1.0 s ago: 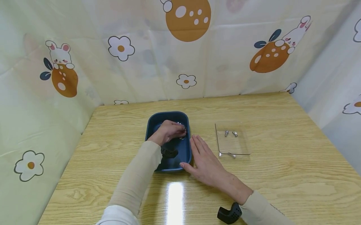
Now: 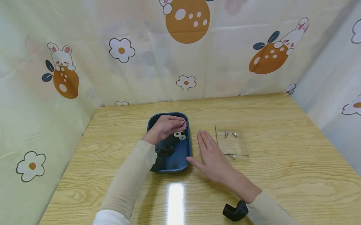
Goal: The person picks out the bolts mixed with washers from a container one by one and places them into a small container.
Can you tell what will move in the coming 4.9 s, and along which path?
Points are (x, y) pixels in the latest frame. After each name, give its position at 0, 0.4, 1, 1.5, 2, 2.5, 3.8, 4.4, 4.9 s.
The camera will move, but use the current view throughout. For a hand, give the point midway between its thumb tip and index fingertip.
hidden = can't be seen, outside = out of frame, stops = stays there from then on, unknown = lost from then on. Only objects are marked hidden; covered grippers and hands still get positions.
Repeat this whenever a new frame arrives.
silver bolt: (184, 122) (189, 120) (205, 121) (218, 124) (228, 130) (233, 132) (234, 148) stops
left hand: (190, 121) (194, 118) (209, 119) (223, 122) (232, 127) (238, 131) (234, 124) (214, 117) (197, 115)
right hand: (198, 144) (210, 140) unknown

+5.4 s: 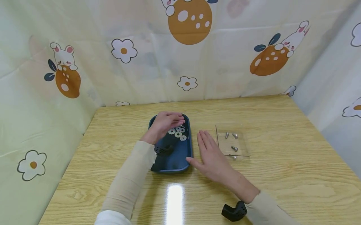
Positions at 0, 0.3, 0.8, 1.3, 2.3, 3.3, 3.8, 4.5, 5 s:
silver bolt: hidden hidden hidden hidden hidden (174, 130) (174, 131) (177, 130) (182, 124)
left hand: (186, 114) (180, 115) (172, 119) (171, 121) (179, 127) (181, 128) (181, 128) (183, 126) (187, 119)
right hand: (198, 144) (194, 146) (192, 149) unknown

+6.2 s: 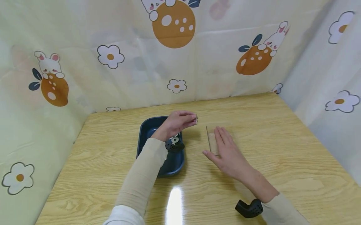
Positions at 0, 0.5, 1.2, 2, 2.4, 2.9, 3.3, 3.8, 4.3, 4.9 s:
silver bolt: (196, 119) (206, 125) (217, 133) (225, 140) (224, 142) (217, 138) stops
left hand: (201, 116) (211, 120) (224, 126) (231, 136) (231, 136) (226, 129) (216, 122) (200, 118) (184, 118) (172, 122)

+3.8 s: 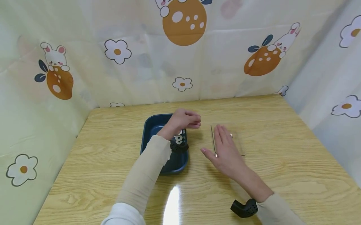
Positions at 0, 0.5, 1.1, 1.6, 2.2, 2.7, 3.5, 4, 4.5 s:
left hand: (206, 117) (189, 117) (177, 120) (178, 123) (183, 122) (186, 122) (190, 124) stops
right hand: (214, 137) (201, 140) (193, 148) stops

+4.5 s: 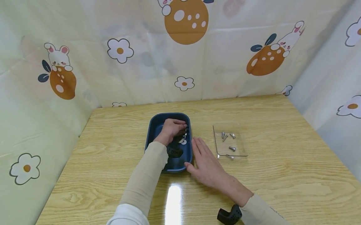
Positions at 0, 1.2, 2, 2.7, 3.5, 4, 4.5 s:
silver bolt: (186, 129) (186, 126) (195, 122) (213, 125) (225, 131) (228, 133) (231, 136)
left hand: (192, 124) (193, 121) (201, 116) (218, 120) (232, 126) (233, 128) (236, 131)
right hand: (194, 149) (195, 149) (207, 143) (229, 140) (238, 142) unknown

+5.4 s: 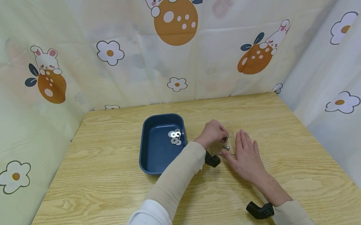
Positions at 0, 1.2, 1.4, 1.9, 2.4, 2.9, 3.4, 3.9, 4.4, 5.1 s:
left hand: (232, 135) (225, 127) (218, 123) (197, 116) (182, 120) (183, 130) (185, 131) (187, 131) (188, 132) (186, 129)
right hand: (235, 140) (232, 138) (227, 138) (207, 140) unknown

